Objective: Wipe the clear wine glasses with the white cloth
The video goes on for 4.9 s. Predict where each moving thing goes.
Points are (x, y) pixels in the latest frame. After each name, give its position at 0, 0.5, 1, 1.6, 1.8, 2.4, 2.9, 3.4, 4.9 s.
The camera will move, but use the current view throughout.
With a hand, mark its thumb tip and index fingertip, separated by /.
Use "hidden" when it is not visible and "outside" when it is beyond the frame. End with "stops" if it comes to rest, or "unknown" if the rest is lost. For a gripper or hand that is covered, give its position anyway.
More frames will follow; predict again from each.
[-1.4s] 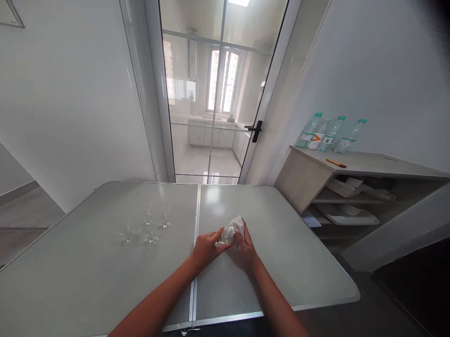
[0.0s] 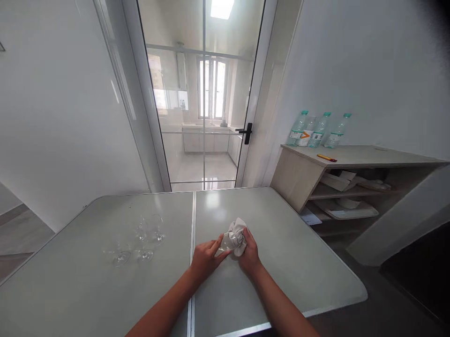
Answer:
white cloth: hidden (237, 237) (227, 232) (230, 236) (230, 235) (227, 233) (228, 236) (226, 234) (229, 239)
clear wine glass: (230, 242) (227, 241) (219, 236) (220, 237) (220, 236) (219, 237) (219, 239) (218, 237) (222, 238)
left hand: (227, 251)/(225, 235) (223, 249)/(220, 234) (218, 243)/(217, 230) (217, 242)/(214, 230) (217, 243)/(214, 230) (218, 243)/(214, 230) (219, 244)/(213, 231) (217, 243)/(215, 229) (219, 246)/(219, 232)

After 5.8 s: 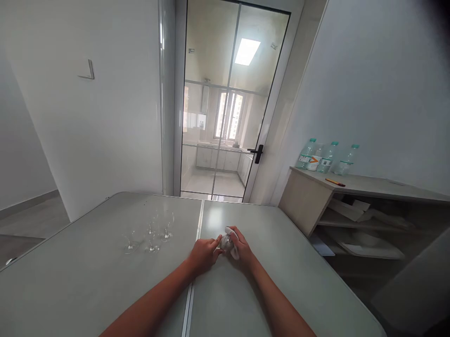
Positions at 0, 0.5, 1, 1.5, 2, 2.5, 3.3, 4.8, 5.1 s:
white cloth: (231, 242) (229, 240) (234, 238) (228, 240) (230, 242) (239, 234) (225, 236) (221, 240) (219, 245)
clear wine glass: (224, 244) (222, 240) (227, 241) (223, 243) (225, 242) (229, 240) (219, 232) (218, 237) (214, 234)
left hand: (222, 250)/(224, 237) (220, 248)/(222, 236) (221, 241)/(224, 243) (222, 251)/(224, 238) (222, 250)/(223, 241) (223, 242)/(225, 245) (217, 233)/(212, 233) (220, 244)/(214, 231) (219, 238)/(214, 228)
right hand: (231, 231)/(226, 232) (231, 231)/(225, 231) (239, 229)/(231, 229) (231, 232)/(226, 235) (232, 230)/(228, 234) (248, 225)/(242, 228) (233, 231)/(227, 232) (223, 238)/(217, 235) (220, 241)/(215, 237)

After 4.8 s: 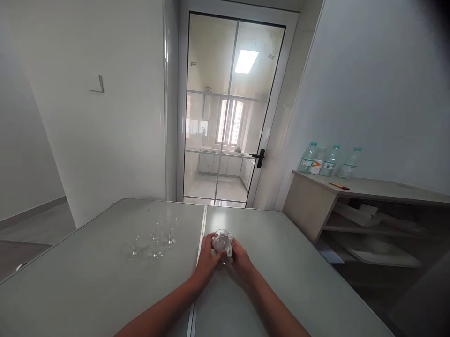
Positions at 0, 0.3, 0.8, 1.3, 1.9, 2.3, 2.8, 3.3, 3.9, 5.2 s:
white cloth: (224, 245) (223, 250) (221, 257) (225, 250) (239, 238) (234, 244) (237, 243) (230, 253) (227, 256) (226, 255)
clear wine glass: (221, 242) (218, 239) (215, 240) (218, 243) (220, 243) (226, 254) (226, 253) (222, 250) (217, 239) (217, 238)
left hand: (223, 250)/(218, 237) (223, 244)/(217, 234) (221, 242)/(219, 235) (226, 249)/(220, 235) (225, 248)/(219, 233) (233, 264)/(232, 244) (232, 262)/(229, 242) (229, 260)/(226, 239) (221, 246)/(216, 230) (222, 248)/(218, 230)
right hand: (226, 243)/(220, 240) (223, 247)/(219, 243) (223, 249)/(221, 249) (220, 257)/(221, 248) (239, 234)/(240, 232) (225, 250)/(230, 244) (229, 247)/(234, 241) (227, 249)/(227, 241) (225, 257)/(224, 247) (226, 242)/(223, 247)

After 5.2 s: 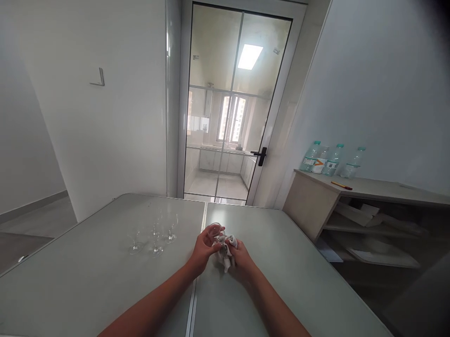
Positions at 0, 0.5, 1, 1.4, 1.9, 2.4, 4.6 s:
white cloth: (226, 252) (230, 257) (235, 247) (222, 259) (222, 261) (221, 260) hidden
clear wine glass: (217, 235) (226, 246) (219, 238) (216, 236) (217, 237) (217, 238) hidden
left hand: (222, 245)/(218, 227) (232, 263)/(229, 239) (224, 247)/(220, 228) (222, 241)/(218, 226) (222, 244)/(218, 229) (221, 244)/(217, 229) (188, 221)/(178, 214)
right hand: (226, 239)/(223, 244) (224, 249)/(226, 246) (232, 238)/(232, 240) (227, 268)/(211, 252) stops

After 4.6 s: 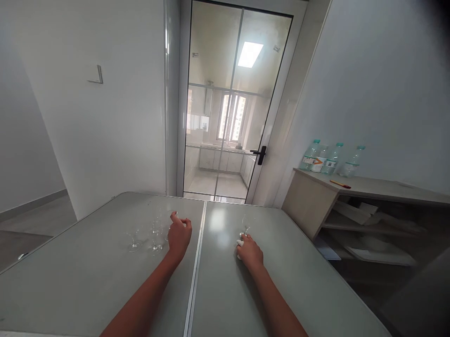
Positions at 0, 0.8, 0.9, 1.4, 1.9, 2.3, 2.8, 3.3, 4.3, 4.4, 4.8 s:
white cloth: hidden (242, 242) (238, 242) (234, 246) (228, 249) (223, 253) (229, 244) (234, 236) (227, 245) (230, 242) (230, 248)
clear wine glass: (174, 220) (186, 219) (191, 220) (228, 244) (232, 244) (219, 229) (220, 234) (222, 237) (221, 247) stops
left hand: (187, 219)/(177, 212) (189, 220)/(189, 220) (193, 219)/(193, 218) (221, 252)/(226, 255) (229, 254)/(229, 235) (215, 235)/(213, 224) (220, 241)/(217, 227) (223, 246)/(218, 231) (225, 255)/(224, 240) (227, 254)/(224, 239) (227, 258)/(226, 242)

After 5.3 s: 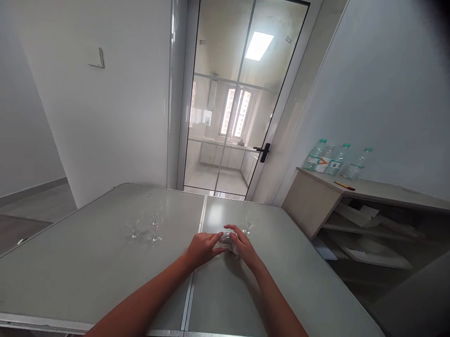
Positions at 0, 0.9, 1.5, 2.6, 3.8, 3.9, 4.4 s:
white cloth: (229, 241) (230, 236) (237, 236) (233, 240) hidden hidden hidden
right hand: (231, 232)/(226, 229) (230, 237)/(229, 226) (233, 234)/(237, 224) (238, 226)/(232, 231) unknown

